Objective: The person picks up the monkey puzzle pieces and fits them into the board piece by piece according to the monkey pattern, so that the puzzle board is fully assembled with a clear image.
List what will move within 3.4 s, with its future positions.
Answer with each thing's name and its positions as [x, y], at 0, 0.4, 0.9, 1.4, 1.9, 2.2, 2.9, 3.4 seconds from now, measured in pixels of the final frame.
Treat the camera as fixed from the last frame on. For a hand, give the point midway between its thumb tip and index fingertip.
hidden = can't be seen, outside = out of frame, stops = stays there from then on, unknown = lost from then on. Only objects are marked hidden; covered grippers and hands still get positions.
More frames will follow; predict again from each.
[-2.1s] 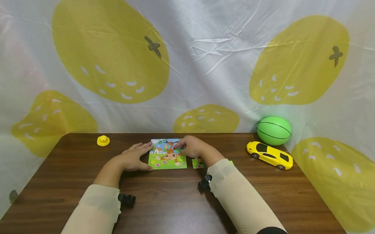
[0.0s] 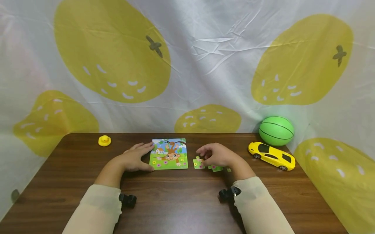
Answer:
green puzzle piece with yellow and pink flowers: [199, 164] [199, 164] [198, 162] [186, 158] [167, 160] [160, 160] [157, 162] [156, 163]
right hand: [200, 157] [201, 161] [200, 159] [189, 156] [172, 156] [166, 156] [163, 158] [163, 158]

